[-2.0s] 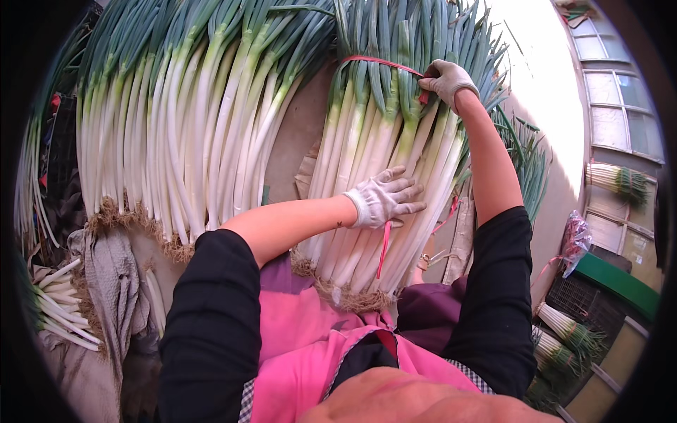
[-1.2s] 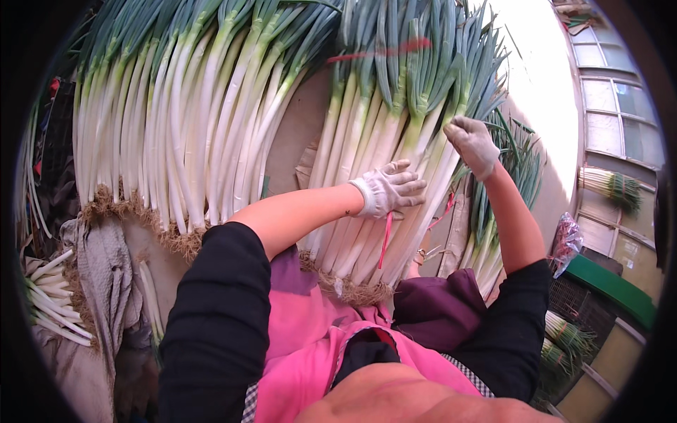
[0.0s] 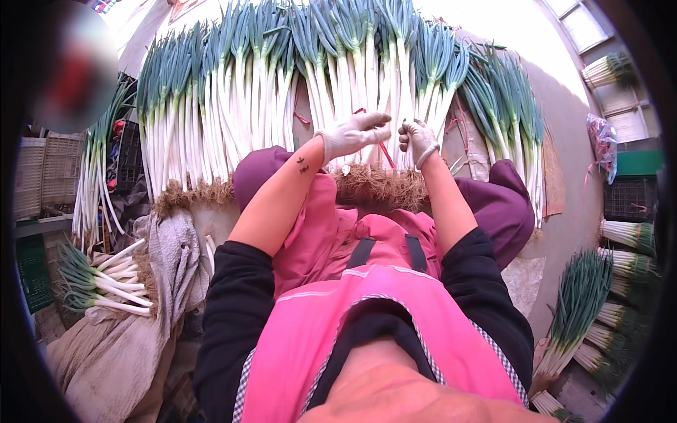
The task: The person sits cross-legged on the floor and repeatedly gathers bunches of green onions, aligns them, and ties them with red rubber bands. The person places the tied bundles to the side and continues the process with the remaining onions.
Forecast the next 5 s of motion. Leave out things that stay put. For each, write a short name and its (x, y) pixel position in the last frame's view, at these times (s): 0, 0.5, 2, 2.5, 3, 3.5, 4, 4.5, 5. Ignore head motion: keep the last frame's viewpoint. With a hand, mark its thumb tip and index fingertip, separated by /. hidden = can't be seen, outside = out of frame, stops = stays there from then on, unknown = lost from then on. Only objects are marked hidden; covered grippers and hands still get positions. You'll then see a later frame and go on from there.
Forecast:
red tie band: (370, 127) (354, 113) stops
single green onion: (405, 100) (412, 134) (332, 107) (327, 116) (318, 115) (288, 123) (156, 145) hidden hidden
left hand: (389, 133)/(386, 119) (412, 80)/(415, 87) (292, 48)/(296, 57) (273, 46)/(286, 57) (267, 52)/(270, 59) (263, 83)/(253, 83) (138, 120)/(137, 119) (200, 139)/(207, 129) (280, 83)/(294, 79)
right hand: (404, 122)/(404, 119) (411, 219)/(407, 217) (370, 159)/(376, 161) (378, 165)/(371, 171) (427, 164)/(418, 170) (375, 225)/(374, 215) (385, 170)/(381, 167) (401, 154)/(409, 142) (405, 149)/(413, 149)

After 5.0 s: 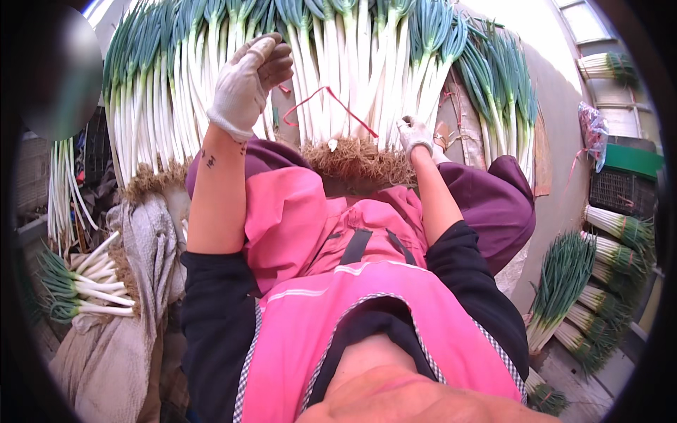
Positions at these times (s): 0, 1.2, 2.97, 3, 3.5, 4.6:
small bunch of green onions: hidden hidden hidden hidden (415, 94) (333, 146)
left hand: (261, 43)/(278, 39) (383, 55)/(376, 59) (319, 39)/(316, 36) (340, 49)/(335, 47) (399, 140)/(395, 148) (295, 266)/(285, 230)
right hand: (397, 121)/(405, 120) (383, 188)/(386, 180) (361, 99)/(403, 87) (359, 100)/(401, 86) (402, 116)/(388, 111) (378, 51)/(364, 45)

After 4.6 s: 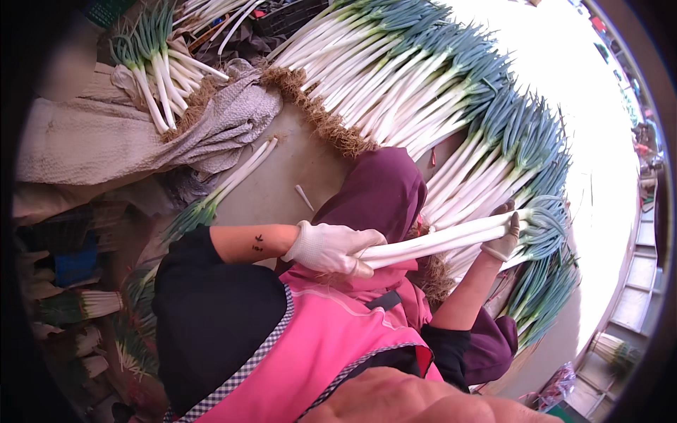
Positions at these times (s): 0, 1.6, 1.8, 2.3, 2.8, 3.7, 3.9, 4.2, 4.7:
single green onion: hidden hidden hidden (488, 207) (484, 221) (492, 253) (494, 241) (528, 287) (438, 416)
single green onion: hidden hidden hidden hidden (479, 214) (476, 232) stops
left hand: (370, 277)/(380, 248) (324, 87)/(331, 88) (465, 80)/(480, 92) (502, 170)/(500, 172) (482, 225)/(479, 221) (535, 198)/(527, 209) (539, 212)/(529, 209) (544, 301)/(543, 289) (515, 353)/(524, 356)
right hand: (515, 216)/(513, 204) (456, 254)/(456, 250) (454, 240)/(459, 240) (439, 234)/(451, 234) (446, 251)/(449, 246) (428, 317)/(430, 307) (421, 302)/(427, 301) (513, 323)/(524, 317) outside

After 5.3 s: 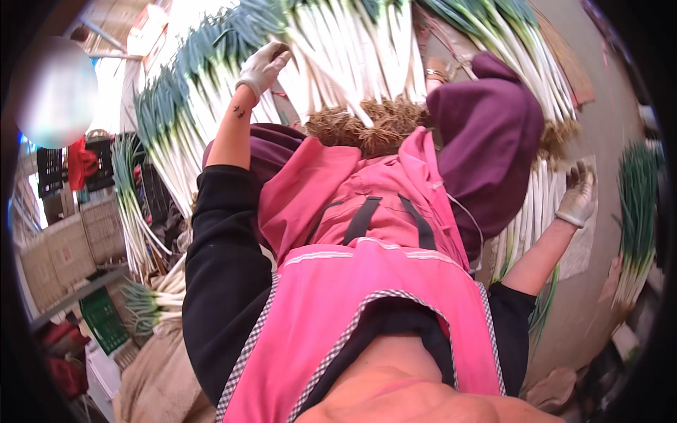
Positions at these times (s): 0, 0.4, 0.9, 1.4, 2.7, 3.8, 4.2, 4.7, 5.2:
single green onion: (323, 69) (323, 64) (312, 64) (421, 38) hidden hidden hidden hidden hidden
pair of green onions: hidden hidden hidden hidden hidden hidden (345, 52) (336, 46) (328, 93)
left hand: (292, 50)/(291, 46) (270, 60)/(277, 56) (296, 38)/(308, 41) (458, 51)/(445, 8) (297, 34)/(304, 31) (344, 84)/(342, 85) (357, 90)/(353, 86) (338, 94)/(338, 93) (323, 155)/(328, 154)
right hand: (585, 180)/(582, 170) (367, 101)/(378, 81) (354, 130)/(355, 122) (366, 155)/(369, 140) (522, 31)/(509, 24) (358, 95)/(378, 88) (347, 105)/(348, 101) (339, 91)/(341, 89) (330, 57)/(326, 65)

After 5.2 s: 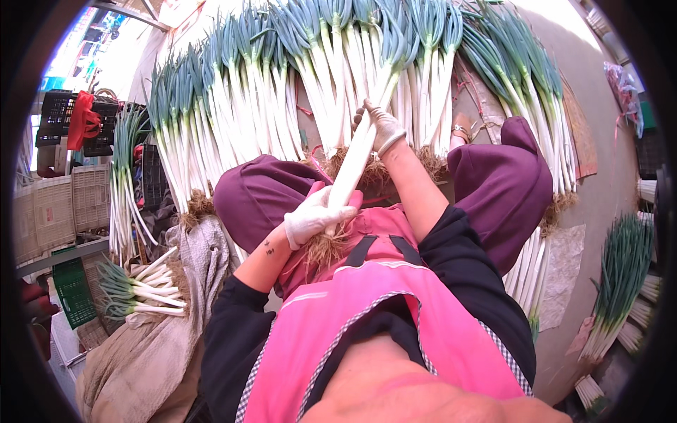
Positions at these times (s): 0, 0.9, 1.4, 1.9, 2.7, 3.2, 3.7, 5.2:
pair of green onions: (365, 137) (348, 166) (354, 164) (359, 162) (346, 173) (339, 183) (344, 198) hidden
left hand: (356, 204)/(356, 201) (332, 246)/(320, 219) (334, 244)/(334, 239) (335, 233)/(339, 232) (322, 258)/(324, 252) (321, 255)/(324, 250) (315, 262)/(320, 258) (204, 185)/(197, 186)
right hand: (370, 98)/(363, 104) (383, 116)/(383, 121) (401, 117)/(395, 119) (413, 98)/(413, 107) (367, 123)/(373, 116) (379, 112)/(382, 111) (392, 148)/(397, 179) (404, 139)/(407, 140)

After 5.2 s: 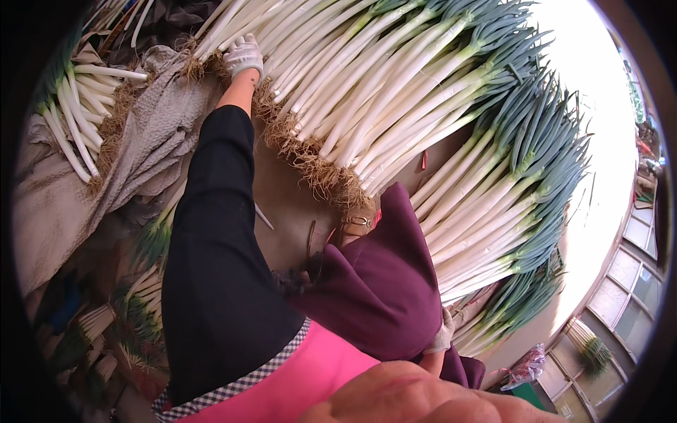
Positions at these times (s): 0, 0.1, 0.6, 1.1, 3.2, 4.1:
left hand: (258, 49)/(251, 39) (279, 54)/(274, 48) (315, 83)/(300, 83) (301, 92)/(287, 82) outside/(404, 415) (489, 306)/(486, 286)

